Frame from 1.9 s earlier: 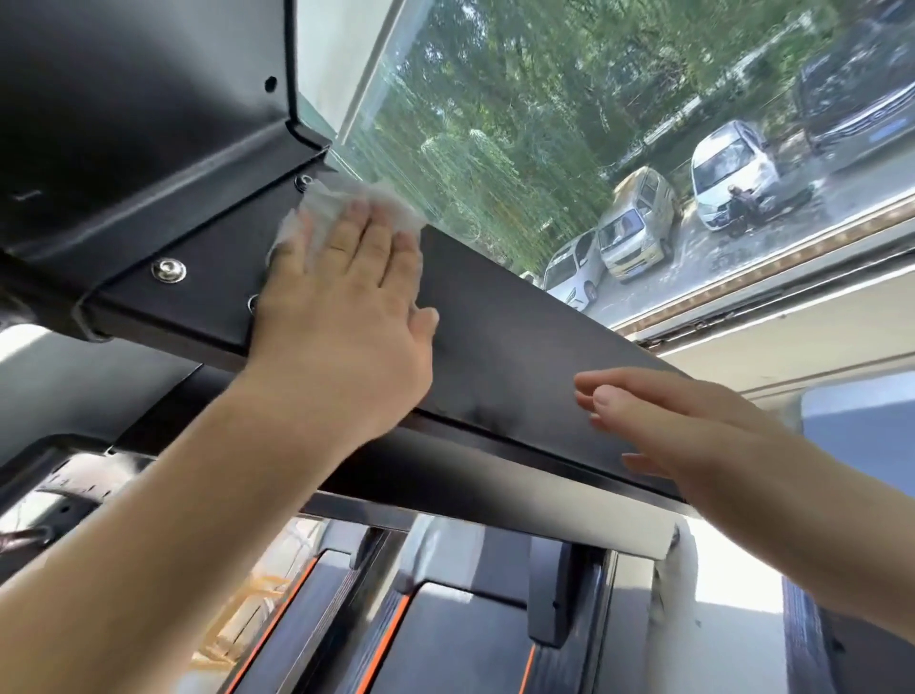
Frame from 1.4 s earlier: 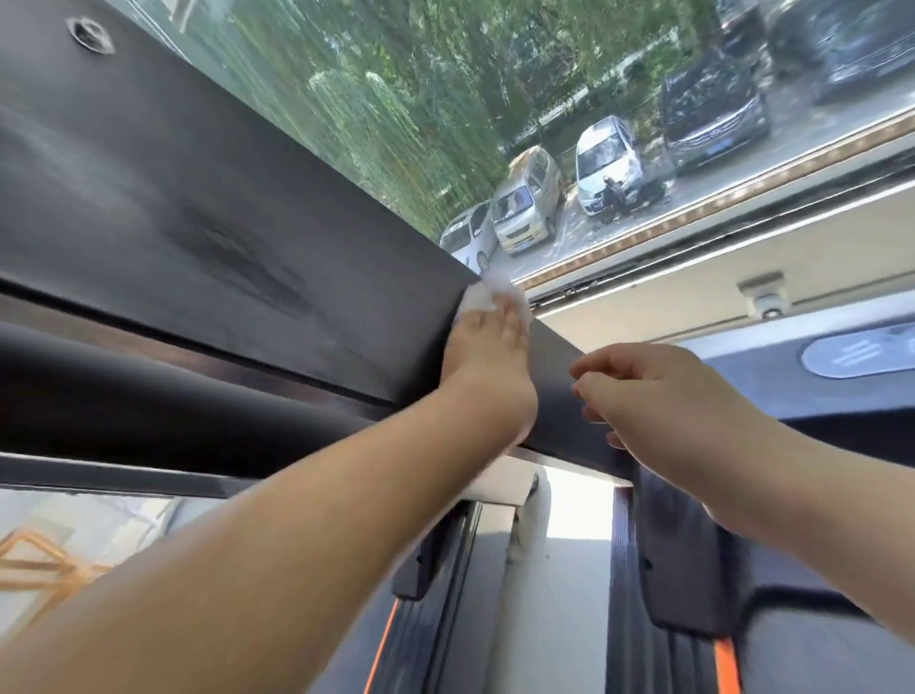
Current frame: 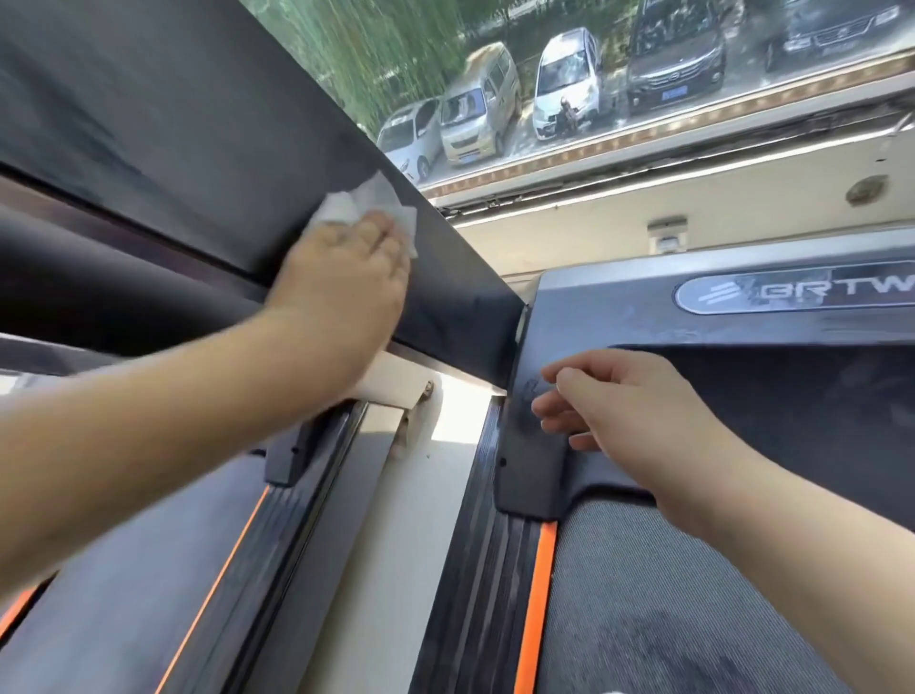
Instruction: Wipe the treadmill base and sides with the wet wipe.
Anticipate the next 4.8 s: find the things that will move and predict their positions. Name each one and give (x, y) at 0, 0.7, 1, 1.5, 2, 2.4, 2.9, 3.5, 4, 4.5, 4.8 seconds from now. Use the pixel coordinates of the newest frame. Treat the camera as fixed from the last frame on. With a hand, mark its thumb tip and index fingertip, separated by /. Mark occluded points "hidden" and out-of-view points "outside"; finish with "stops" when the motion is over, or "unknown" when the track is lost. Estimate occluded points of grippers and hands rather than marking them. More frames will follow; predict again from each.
white wet wipe: (365, 215) (802, 466) outside outside outside outside outside outside outside outside hidden
left hand: (394, 295)/(422, 240) (828, 432)/(856, 453) outside outside outside outside outside outside outside outside unknown
right hand: (569, 378)/(542, 378) (896, 451)/(864, 443) outside outside outside outside outside unknown

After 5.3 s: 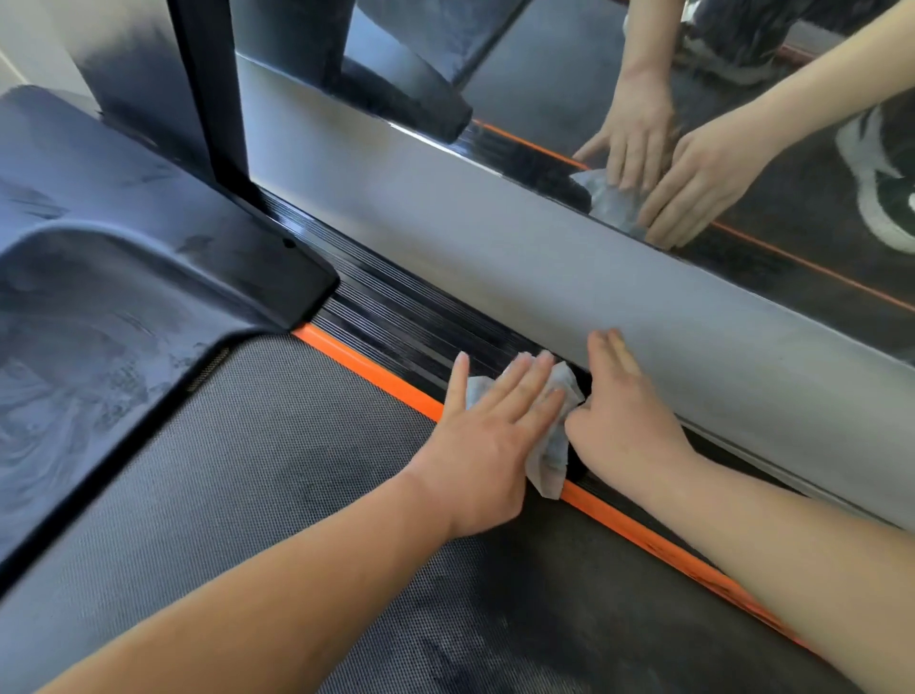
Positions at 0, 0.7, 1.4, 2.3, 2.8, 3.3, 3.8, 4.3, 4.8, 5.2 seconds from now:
white wet wipe: (529, 415) (561, 380) (588, 408) (589, 424) (770, 518) (615, 430) (874, 581) (769, 509) outside outside
left hand: (506, 454)/(548, 380) (439, 448)/(475, 359) (529, 464)/(513, 374) (478, 445)/(495, 356) (555, 443)/(581, 359) (490, 439)/(509, 355) (690, 488)/(750, 428) (690, 492)/(703, 430) (811, 531)/(873, 468) (805, 571)/(841, 508)
right hand: (576, 402)/(592, 322) (529, 464)/(544, 379) (546, 483)/(550, 405) (543, 489)/(548, 407) (656, 514)/(723, 470) (568, 496)/(573, 414) (795, 600)/(832, 540) (679, 590)/(703, 487) outside (825, 640)/(863, 577)

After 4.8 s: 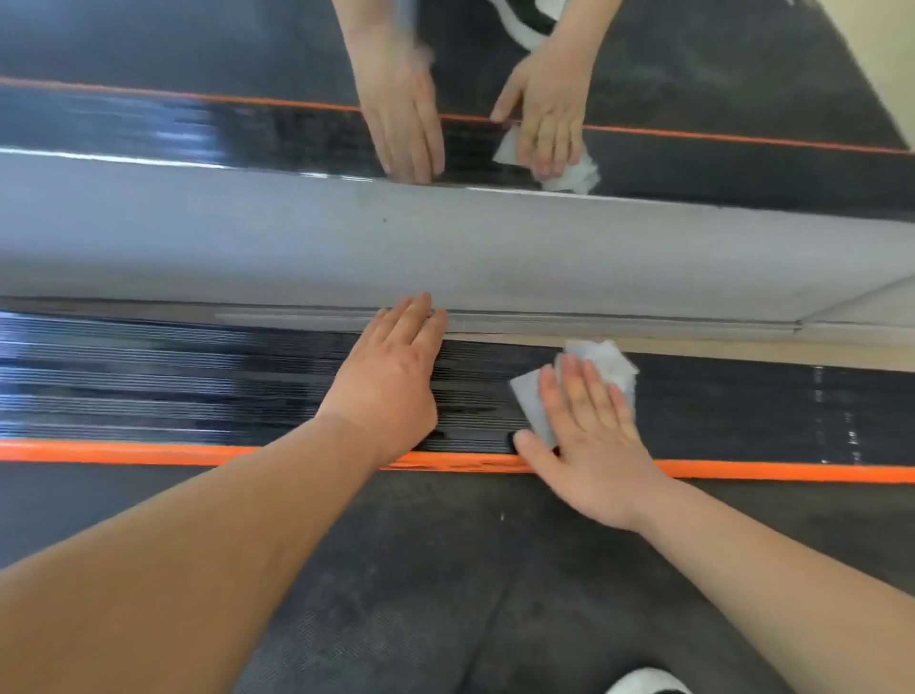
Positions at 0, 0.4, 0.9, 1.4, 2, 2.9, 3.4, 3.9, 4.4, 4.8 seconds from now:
white wet wipe: (578, 384) (525, 402) (628, 398) (280, 376) (195, 406) outside (194, 416) (233, 418) (219, 396) (214, 397)
left hand: (417, 373)/(445, 291) (421, 410)/(441, 339) (378, 399)/(401, 317) (185, 437)/(177, 357) (270, 455)/(234, 392) (2, 393)/outside (288, 422)/(216, 394) (319, 442)/(256, 395) (304, 401)/(235, 373) (298, 405)/(232, 370)
right hand: (533, 429)/(559, 365) (440, 462)/(486, 388) (549, 398)/(608, 367) (207, 499)/(222, 389) (278, 404)/(235, 364) (161, 350)/(118, 325) (316, 466)/(291, 321) (336, 460)/(328, 320) (360, 471)/(356, 323) (436, 468)/(415, 329)

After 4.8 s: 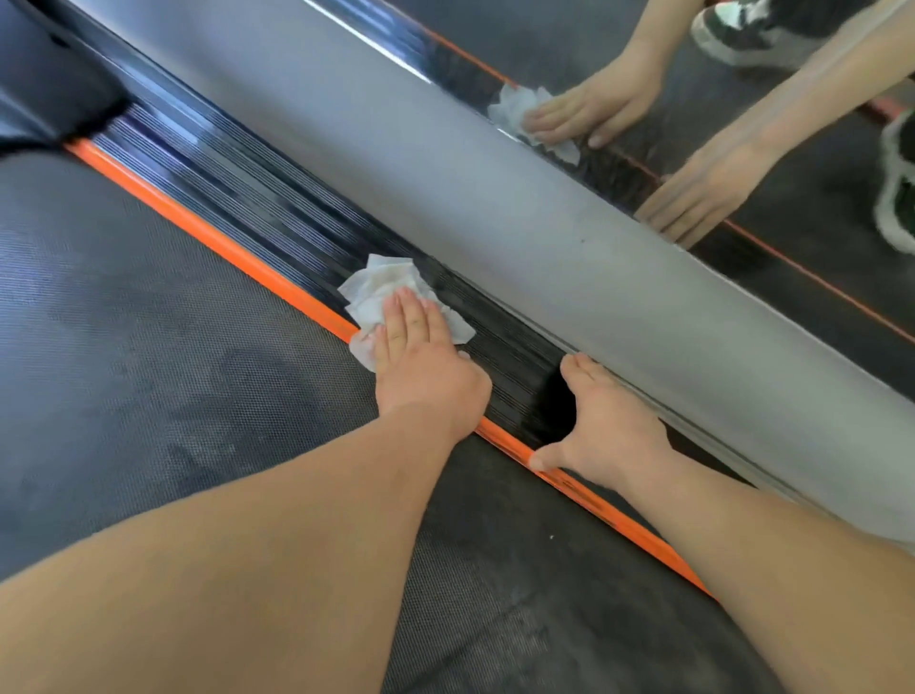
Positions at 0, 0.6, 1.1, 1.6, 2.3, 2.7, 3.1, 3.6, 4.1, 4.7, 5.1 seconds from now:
white wet wipe: (397, 305) (493, 394) (590, 458) (726, 538) (715, 500) (804, 550) (892, 625) (895, 608) outside outside outside
left hand: (454, 348)/(418, 292) (550, 433)/(514, 392) (629, 507)/(594, 452) (738, 605)/(729, 538) (744, 565)/(725, 496) (829, 624)/(824, 556) outside outside (875, 638)/(878, 615) outside outside
right hand: (529, 463)/(570, 342) (591, 489)/(585, 383) (723, 518)/(731, 450) (787, 520)/(768, 471) (844, 561)/(814, 519) (899, 618)/(871, 566) outside outside/(912, 601) (885, 665)/(899, 609) outside outside

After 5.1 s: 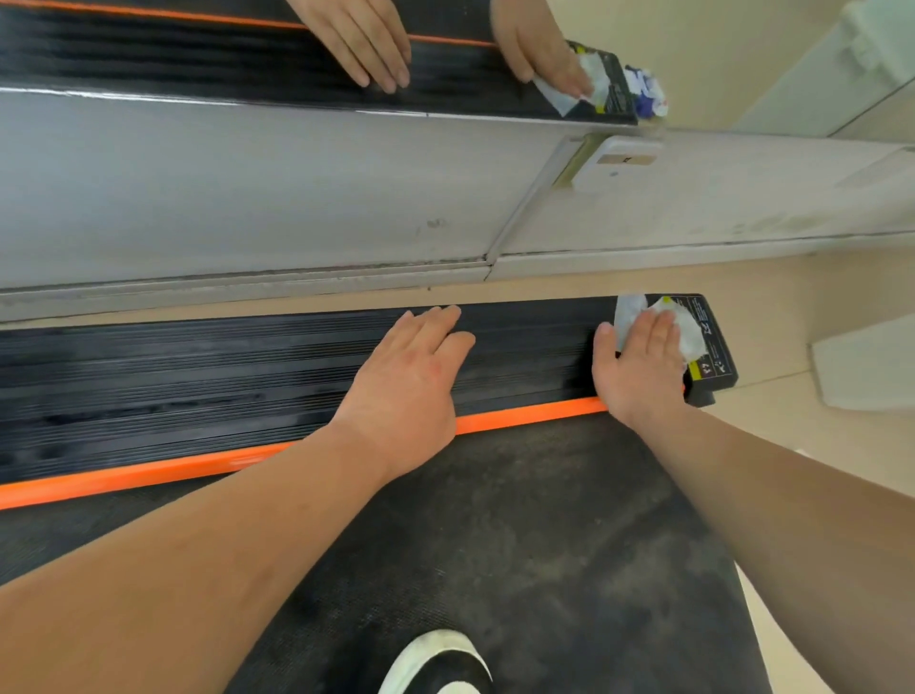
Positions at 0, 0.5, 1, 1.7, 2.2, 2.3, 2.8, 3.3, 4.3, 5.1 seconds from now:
white wet wipe: (658, 329) (428, 375) (566, 381) (546, 357) (639, 361) (588, 365) (528, 334) (157, 376) hidden hidden
left hand: (433, 375)/(469, 321) (341, 396)/(369, 351) (238, 395)/(283, 343) (354, 397)/(395, 344) (379, 388)/(420, 334) (353, 387)/(395, 334) (288, 379)/(333, 325) outside/(48, 368) unknown
right hand: (606, 329)/(651, 316) (345, 449)/(385, 378) (506, 394)/(560, 374) (522, 388)/(552, 351) (588, 353)/(624, 348) (518, 369)/(568, 356) (482, 343)/(515, 314) (93, 506)/(67, 409) unknown

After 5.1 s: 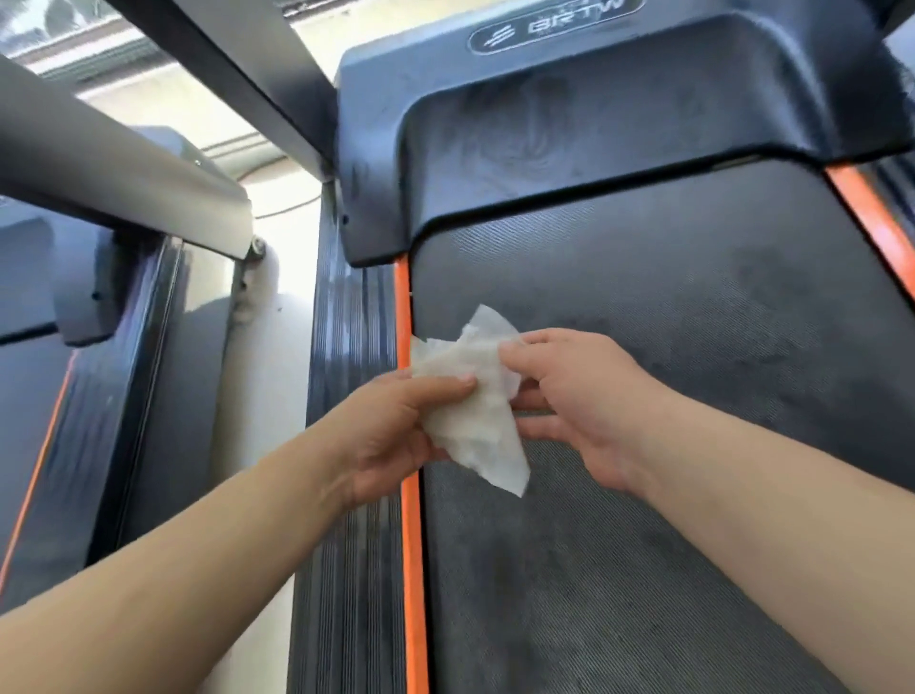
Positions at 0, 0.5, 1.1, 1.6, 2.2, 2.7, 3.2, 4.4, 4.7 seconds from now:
white wet wipe: (472, 398) (360, 357) (359, 273) (357, 347) (343, 299) (336, 284) (329, 271) (384, 342) (391, 283)
left hand: (458, 380)/(472, 367) (385, 391)/(368, 347) (416, 293)/(367, 258) (410, 382)/(366, 335) (346, 303)/(327, 276) unknown
right hand: (506, 358)/(494, 359) (412, 308)/(414, 298) (462, 347)/(444, 312) (428, 334)/(439, 331) (380, 304)/(377, 286) (390, 310)/(377, 301) (390, 325)/(369, 287) (450, 348)/(438, 324) (454, 359)/(439, 331)

